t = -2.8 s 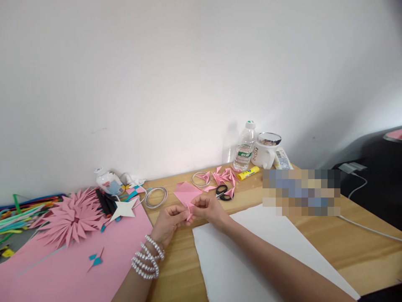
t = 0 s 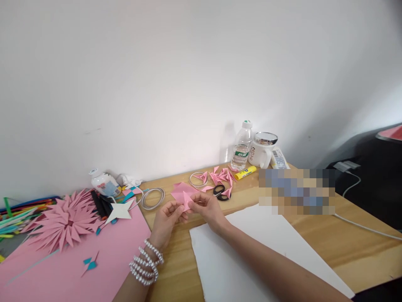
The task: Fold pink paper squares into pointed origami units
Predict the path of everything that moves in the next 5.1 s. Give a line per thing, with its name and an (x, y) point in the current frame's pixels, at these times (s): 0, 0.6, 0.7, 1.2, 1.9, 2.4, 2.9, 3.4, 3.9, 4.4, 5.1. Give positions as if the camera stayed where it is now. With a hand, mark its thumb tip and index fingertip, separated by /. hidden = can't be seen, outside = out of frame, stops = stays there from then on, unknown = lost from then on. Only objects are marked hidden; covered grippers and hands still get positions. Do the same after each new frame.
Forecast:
right hand: (189, 203)/(190, 203) (188, 207)/(190, 210) (188, 208)/(190, 210) (184, 215)/(184, 207) (186, 208)/(187, 203) (188, 208)/(189, 203) (185, 212)/(188, 204) (189, 204)/(192, 206) (187, 209)/(189, 208) (189, 203)/(187, 202) (187, 206)/(186, 206)

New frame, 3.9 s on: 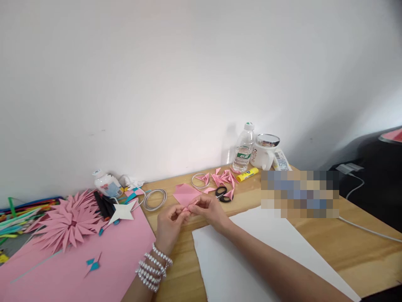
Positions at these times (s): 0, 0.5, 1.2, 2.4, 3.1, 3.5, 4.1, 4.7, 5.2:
pink folded origami unit: (189, 207) (186, 206) (189, 207) (188, 210) (202, 191) hidden hidden hidden hidden
left hand: (189, 211)/(189, 211) (186, 209)/(186, 208) (188, 209)/(189, 208) (191, 210)/(188, 214) (185, 214)/(188, 203) (185, 212)/(190, 207) stops
right hand: (190, 210)/(192, 208) (192, 204)/(190, 203) (190, 206)/(189, 206) (190, 203)/(194, 211) (203, 194)/(200, 193) (195, 212)/(185, 213) stops

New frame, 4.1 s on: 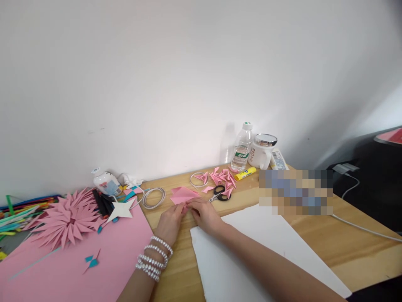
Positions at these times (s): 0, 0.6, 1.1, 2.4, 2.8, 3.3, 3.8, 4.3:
pink paper square: (184, 197) (183, 198) (183, 197) (183, 207) (181, 206) (178, 204) (178, 206) (185, 200)
left hand: (185, 210)/(188, 207) (185, 210)/(187, 209) (183, 210)/(188, 207) (185, 206)/(176, 191) (181, 203)/(179, 199) (177, 202)/(177, 198) (177, 202)/(174, 193) (173, 198)/(178, 193)
right hand: (193, 210)/(184, 210) (194, 210)/(185, 211) (194, 210)/(185, 210) (191, 204)/(193, 206) (190, 204)/(184, 193) (192, 202)/(184, 201) (187, 208)/(185, 205) (188, 203)/(192, 205)

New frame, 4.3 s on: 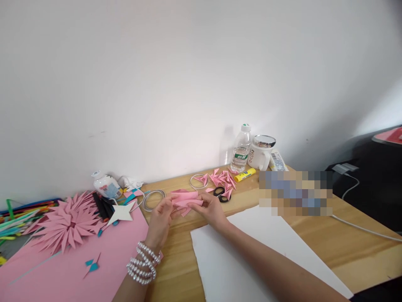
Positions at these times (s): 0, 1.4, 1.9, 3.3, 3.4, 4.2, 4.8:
pink paper square: (185, 202) (184, 209) (184, 208) (186, 212) (186, 211) (187, 208) (188, 207)
left hand: (173, 201)/(179, 195) (182, 206)/(181, 202) (182, 206)/(181, 201) (183, 207)/(184, 204) (183, 207)/(183, 205) (179, 204)/(180, 204) (179, 204)/(179, 205)
right hand: (189, 205)/(192, 207) (189, 207)/(186, 202) (188, 206)/(188, 203) (189, 206)/(187, 206) (189, 207)/(187, 205) (186, 215)/(190, 202) (188, 214)/(190, 199)

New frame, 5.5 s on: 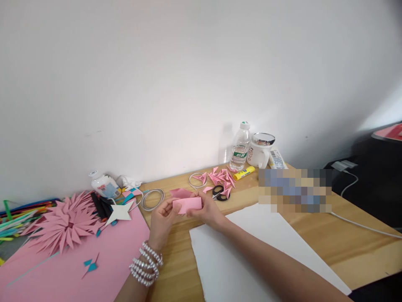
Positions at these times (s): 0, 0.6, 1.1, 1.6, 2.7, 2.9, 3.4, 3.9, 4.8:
left hand: (182, 206)/(181, 200) (186, 214)/(185, 205) (187, 211)/(186, 203) (188, 211)/(185, 205) (182, 207)/(182, 206) (180, 206)/(181, 203) (179, 204)/(176, 202) (183, 207)/(182, 201) (183, 206)/(183, 199)
right hand: (187, 213)/(191, 202) (188, 214)/(192, 202) (190, 211)/(192, 197) (189, 214)/(189, 196) (188, 207)/(191, 192) (187, 209)/(188, 197) (189, 204)/(190, 206) (183, 216)/(183, 207) (186, 207)/(185, 207)

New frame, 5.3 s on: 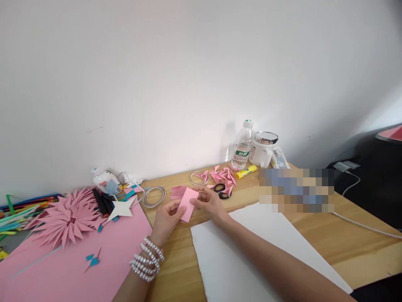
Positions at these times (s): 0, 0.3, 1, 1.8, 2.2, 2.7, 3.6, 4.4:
left hand: (188, 207)/(189, 201) (186, 207)/(186, 199) (188, 208)/(188, 198) (190, 208)/(191, 199) (190, 208)/(191, 199) (188, 207)/(191, 200) (187, 208)/(185, 214) (183, 203)/(182, 209)
right hand: (191, 200)/(193, 191) (190, 202)/(192, 200) (192, 199)/(193, 201) (191, 201)/(192, 201) (190, 201)/(192, 200) (190, 201)/(192, 201) (187, 210)/(186, 204) (188, 207)/(193, 208)

